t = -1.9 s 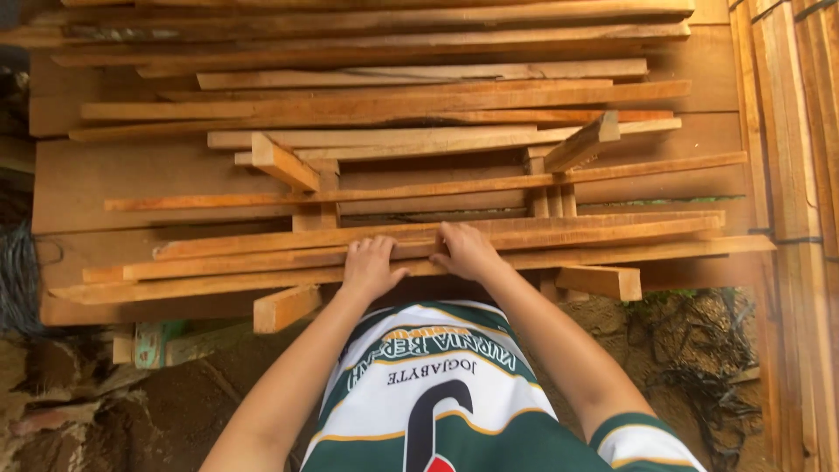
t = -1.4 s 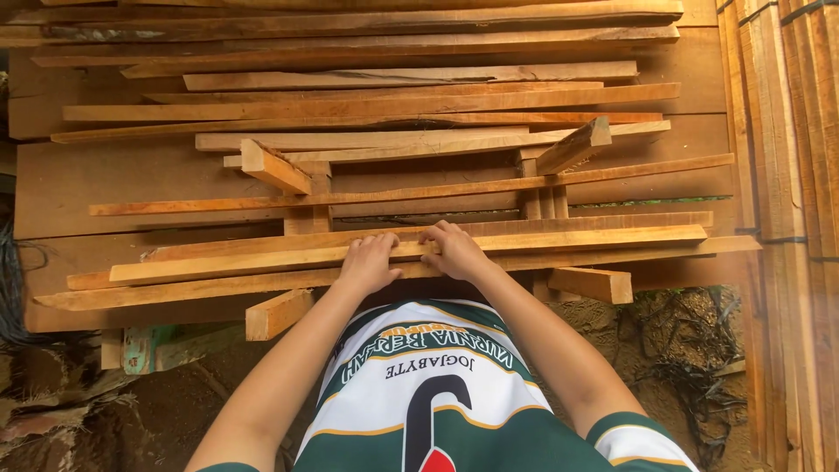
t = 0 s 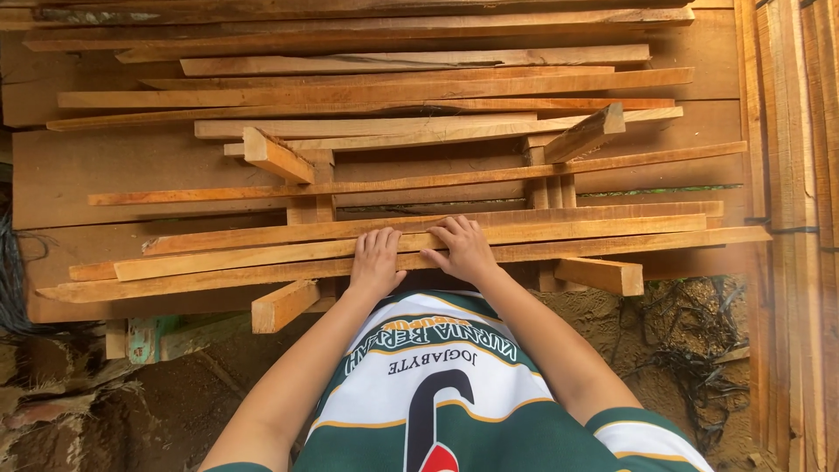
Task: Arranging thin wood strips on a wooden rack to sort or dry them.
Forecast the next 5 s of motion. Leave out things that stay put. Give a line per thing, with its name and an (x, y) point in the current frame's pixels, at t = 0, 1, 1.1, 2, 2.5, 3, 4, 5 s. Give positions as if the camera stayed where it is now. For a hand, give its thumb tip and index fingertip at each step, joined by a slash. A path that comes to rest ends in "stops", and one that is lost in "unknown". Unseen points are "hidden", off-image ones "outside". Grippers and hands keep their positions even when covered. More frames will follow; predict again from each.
pale wood strip with a dark crack: (417, 60) (417, 60) (417, 60) (417, 60) (417, 60) (417, 60) (414, 69) (417, 230)
left hand: (401, 272)/(398, 233) (421, 271)/(421, 226) (427, 271)/(427, 226) (432, 243)/(419, 220) (398, 179)/(387, 167) (363, 101)/(347, 82) (353, 74)/(347, 68) (400, 234)/(380, 231)
right hand: (423, 252)/(430, 232) (408, 201)/(441, 214) (410, 196)/(444, 214) (411, 188)/(430, 199) (423, 161)/(430, 170) (430, 89)/(442, 64) (448, 66)/(445, 65) (447, 230)/(453, 225)

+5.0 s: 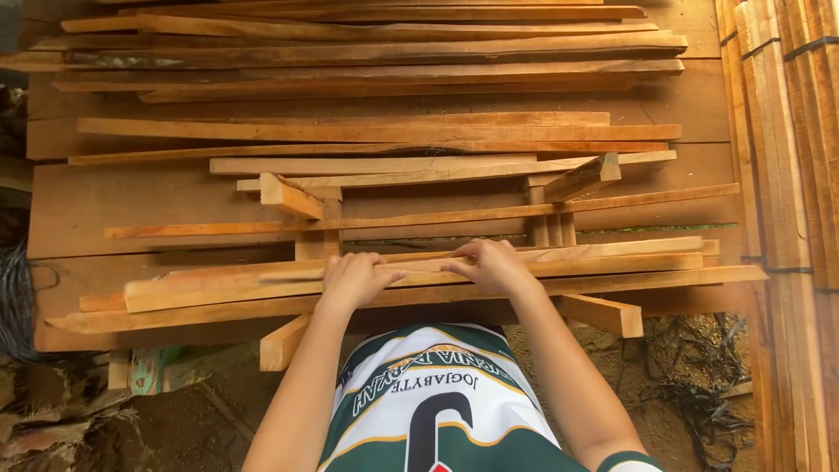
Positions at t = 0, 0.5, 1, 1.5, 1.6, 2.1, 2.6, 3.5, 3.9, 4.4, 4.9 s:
left hand: (404, 273)/(384, 268) (393, 278)/(378, 257) (400, 284)/(380, 255) (400, 287)/(378, 259) (399, 286)/(378, 258) (398, 289)/(378, 259) (402, 287)/(379, 259) stops
right hand: (448, 268)/(454, 262) (440, 263)/(444, 251) (439, 262)/(444, 249) (436, 263)/(443, 252) (436, 263)/(443, 252) (441, 278)/(449, 260) (429, 268)/(434, 250) (420, 264)/(432, 250) stops

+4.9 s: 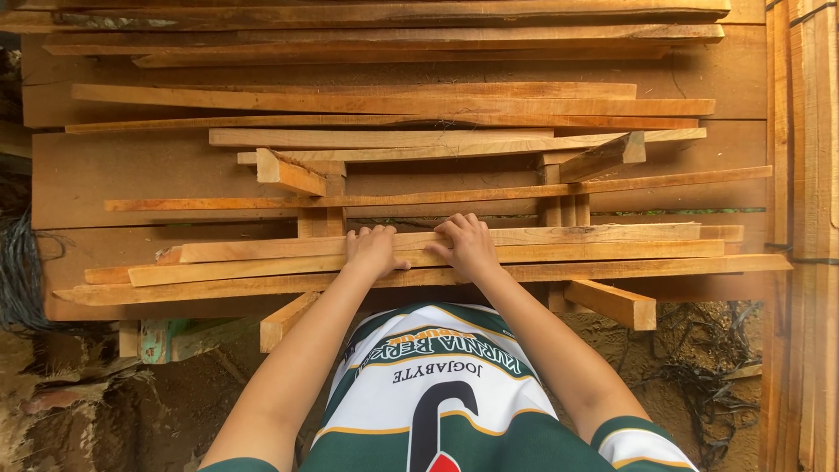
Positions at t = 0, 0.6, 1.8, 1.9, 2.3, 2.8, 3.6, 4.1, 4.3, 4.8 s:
long thin orange wood strip: (438, 197) (438, 197) (438, 197) (438, 197) (438, 197) (433, 207) (416, 247) (424, 285) stops
left hand: (409, 265)/(390, 234) (408, 264)/(393, 231) (399, 290)/(395, 230) (400, 291)/(395, 230) (419, 271)/(397, 228) (398, 217)/(383, 199) (402, 262)/(394, 237) (394, 299)/(392, 278) (392, 297)/(391, 277) (390, 297)/(387, 272)
right hand: (429, 247)/(439, 232) (426, 287)/(432, 226) (429, 287)/(430, 228) (429, 287)/(430, 228) (441, 196)/(456, 168) (455, 205)/(462, 190) (462, 256)/(470, 235) (461, 297)/(465, 276) (467, 294)/(465, 273) (467, 296)/(467, 267)

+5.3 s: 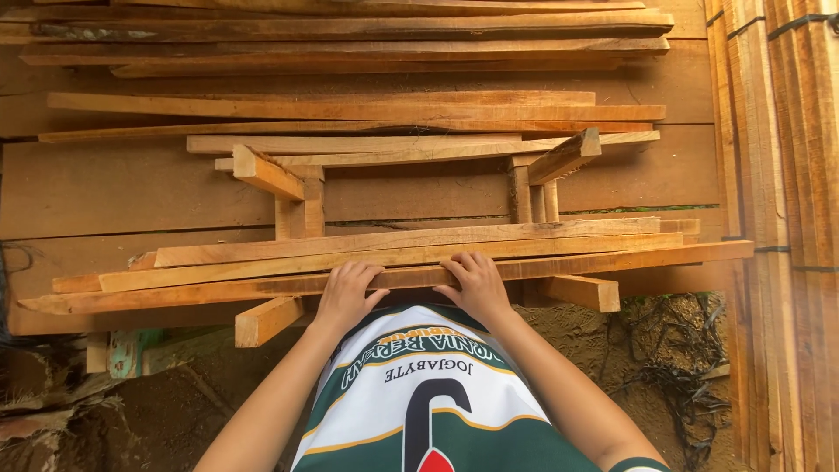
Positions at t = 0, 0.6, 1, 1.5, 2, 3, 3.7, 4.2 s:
long wood strip with bark edge: (354, 28) (354, 28) (354, 28) (354, 28) (354, 28) (362, 92) (386, 209) (376, 260)
left hand: (383, 292)/(382, 270) (395, 294)/(381, 277) (395, 296)/(394, 275) (411, 286)/(396, 276) (427, 253)/(413, 263) (342, 98)/(333, 77) (346, 230)/(336, 197) (371, 276)/(364, 255)
right hand: (438, 289)/(444, 266) (434, 294)/(445, 273) (433, 289)/(438, 273) (433, 252)/(440, 232) (415, 212)/(439, 215) (415, 95)/(425, 76) (453, 216)/(462, 186) (448, 269)/(453, 251)

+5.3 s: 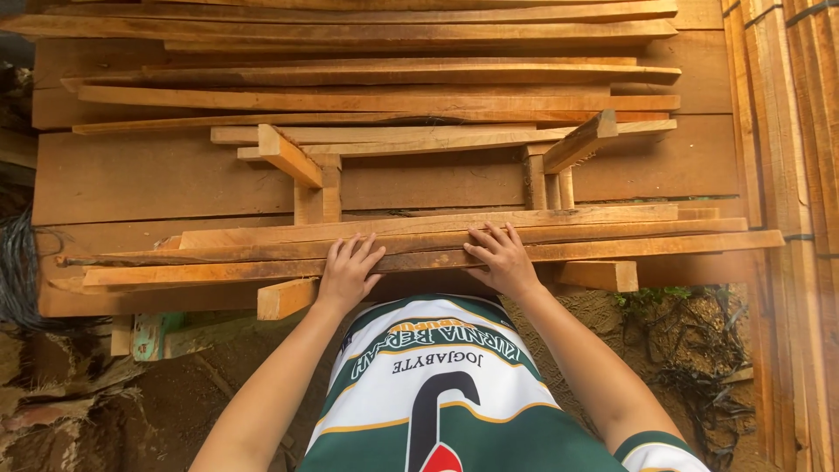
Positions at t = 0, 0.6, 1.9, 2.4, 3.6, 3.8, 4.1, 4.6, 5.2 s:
long thin orange wood strip: (430, 260) (417, 219) (435, 186) stops
long wood strip with bark edge: (404, 243) (404, 241) (406, 261) (406, 259) stops
left hand: (378, 276)/(383, 248) (380, 229)/(379, 213) (398, 275)/(397, 253) (397, 273)/(392, 256) (395, 273)/(392, 252) (394, 274)/(390, 256) (401, 271)/(398, 251) stops
right hand: (468, 269)/(465, 247) (470, 223)/(470, 209) (468, 270)/(466, 246) (467, 266)/(471, 249) (460, 267)/(470, 248) (461, 269)/(470, 249) (453, 267)/(459, 244) (456, 266)/(459, 244) (425, 218)/(444, 215)

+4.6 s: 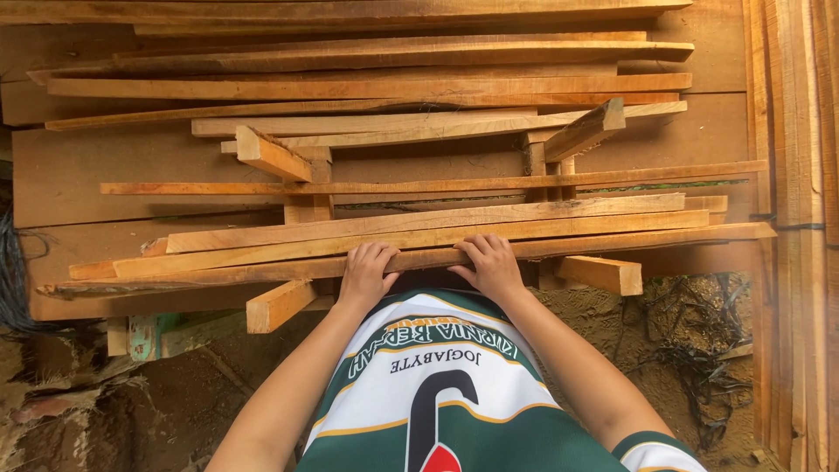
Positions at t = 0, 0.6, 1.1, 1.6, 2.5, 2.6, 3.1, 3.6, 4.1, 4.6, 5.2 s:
long thin orange wood strip: (433, 185) (433, 185) (433, 185) (433, 185) (440, 179) (438, 178) (430, 229) (423, 239) stops
left hand: (396, 276)/(396, 253) (396, 275)/(398, 254) (397, 276)/(398, 254) (399, 272)/(397, 252) (409, 253)/(394, 254) (407, 244)/(396, 248) (393, 241)/(384, 229) (396, 273)/(383, 235) (394, 276)/(385, 236) (396, 276)/(388, 237) (403, 277)/(401, 236)
right hand: (453, 268)/(456, 246) (420, 218)/(440, 213) (417, 223)/(440, 221) (421, 221)/(431, 210) (431, 179)/(453, 183) (430, 180)/(451, 185) (433, 243)/(447, 220) (432, 254)/(442, 228) (435, 248)/(444, 232) (432, 241)/(443, 222) (400, 221)/(439, 221)

